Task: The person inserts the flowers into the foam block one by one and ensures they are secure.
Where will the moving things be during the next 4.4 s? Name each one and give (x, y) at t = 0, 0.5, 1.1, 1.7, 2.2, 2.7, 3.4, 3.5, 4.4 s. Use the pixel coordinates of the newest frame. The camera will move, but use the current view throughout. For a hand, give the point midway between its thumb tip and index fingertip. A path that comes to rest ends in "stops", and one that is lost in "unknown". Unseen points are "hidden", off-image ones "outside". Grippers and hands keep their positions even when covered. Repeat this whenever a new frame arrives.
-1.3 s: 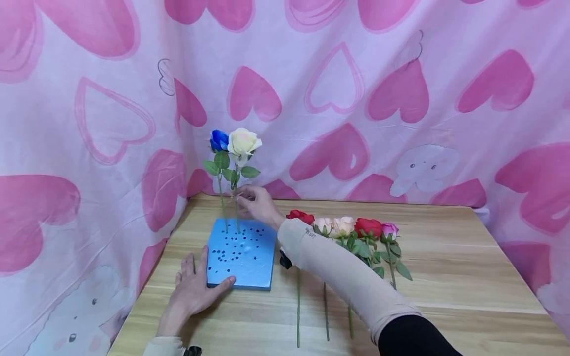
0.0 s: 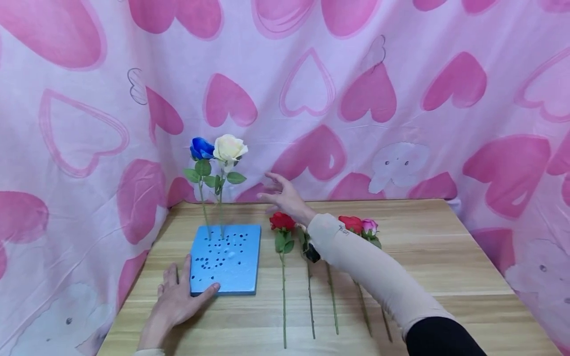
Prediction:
magenta pink rose: (372, 241) (372, 241) (372, 241) (372, 241) (372, 241) (372, 241) (372, 241) (372, 241) (375, 270)
right hand: (262, 184) (300, 177) (344, 179) (373, 190) (385, 206) (389, 228) (380, 254) (379, 255) (373, 264)

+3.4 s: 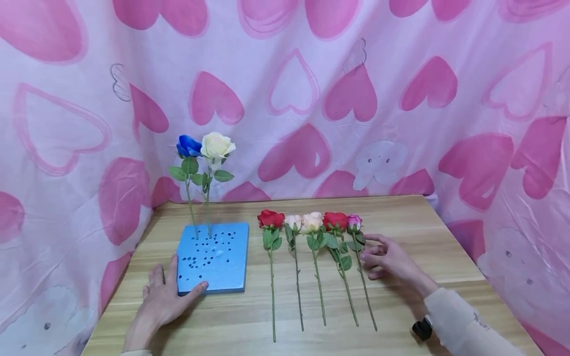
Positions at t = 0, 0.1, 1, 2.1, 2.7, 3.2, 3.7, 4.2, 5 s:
magenta pink rose: (359, 259) (359, 259) (359, 259) (362, 247) (364, 221) (356, 205) (343, 192) (321, 181) (292, 175)
right hand: (365, 247) (364, 249) (358, 257) (363, 243) (364, 220) (356, 204) (341, 192) (319, 181) (289, 176)

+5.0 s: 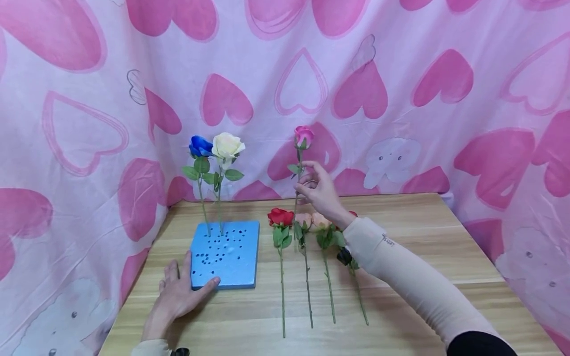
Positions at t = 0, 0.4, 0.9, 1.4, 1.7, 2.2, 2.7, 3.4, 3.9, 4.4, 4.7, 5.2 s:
magenta pink rose: (299, 173) (288, 172) (277, 172) (267, 172) (260, 173) (250, 174) (247, 177) stops
right hand: (297, 175) (285, 174) (274, 174) (264, 176) (256, 176) (247, 179) (245, 182) (243, 187) (247, 193) (256, 182) (265, 181) (291, 179)

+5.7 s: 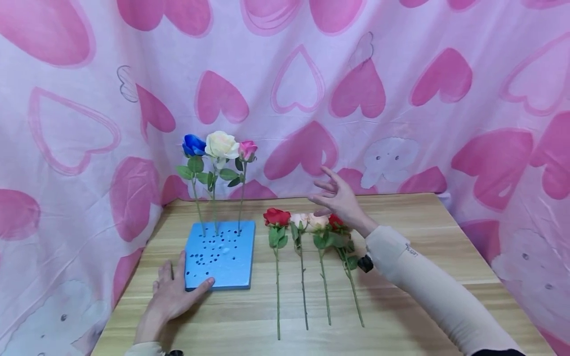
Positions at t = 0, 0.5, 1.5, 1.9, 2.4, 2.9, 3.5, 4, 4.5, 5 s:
red rose: (346, 259) (346, 259) (346, 259) (346, 259) (346, 259) (346, 259) (349, 258) (351, 254) (353, 243) (354, 228)
right hand: (317, 181) (339, 183) (355, 204) (355, 222) (350, 238) (346, 245) (344, 255) (345, 248) (348, 237) (350, 223)

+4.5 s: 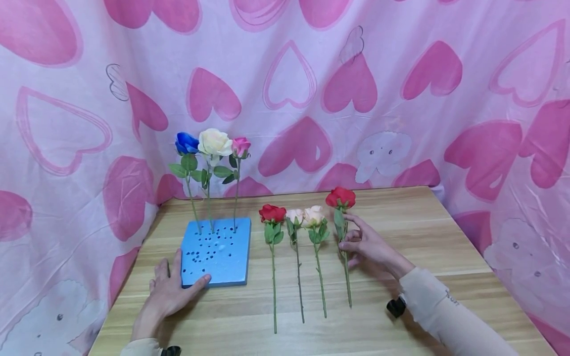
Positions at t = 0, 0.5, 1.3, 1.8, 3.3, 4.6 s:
red rose: (343, 235) (344, 219) (343, 195) (335, 184) (283, 176) (232, 182)
right hand: (342, 231) (345, 217) (344, 191) (335, 180) (283, 174) (231, 182)

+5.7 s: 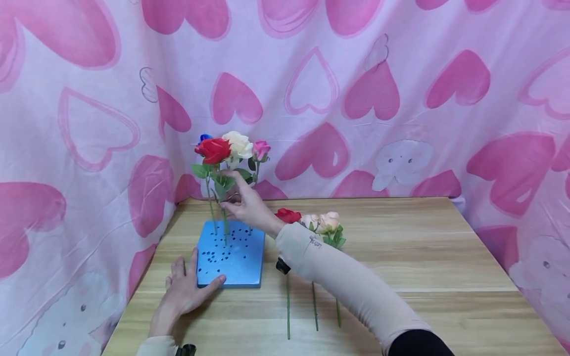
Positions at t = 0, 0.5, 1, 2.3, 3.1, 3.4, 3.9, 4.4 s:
red rose: (221, 190) (214, 195) stops
right hand: (217, 191) (211, 195) (211, 197) (210, 203) (227, 201) (235, 197) (265, 195) (296, 196)

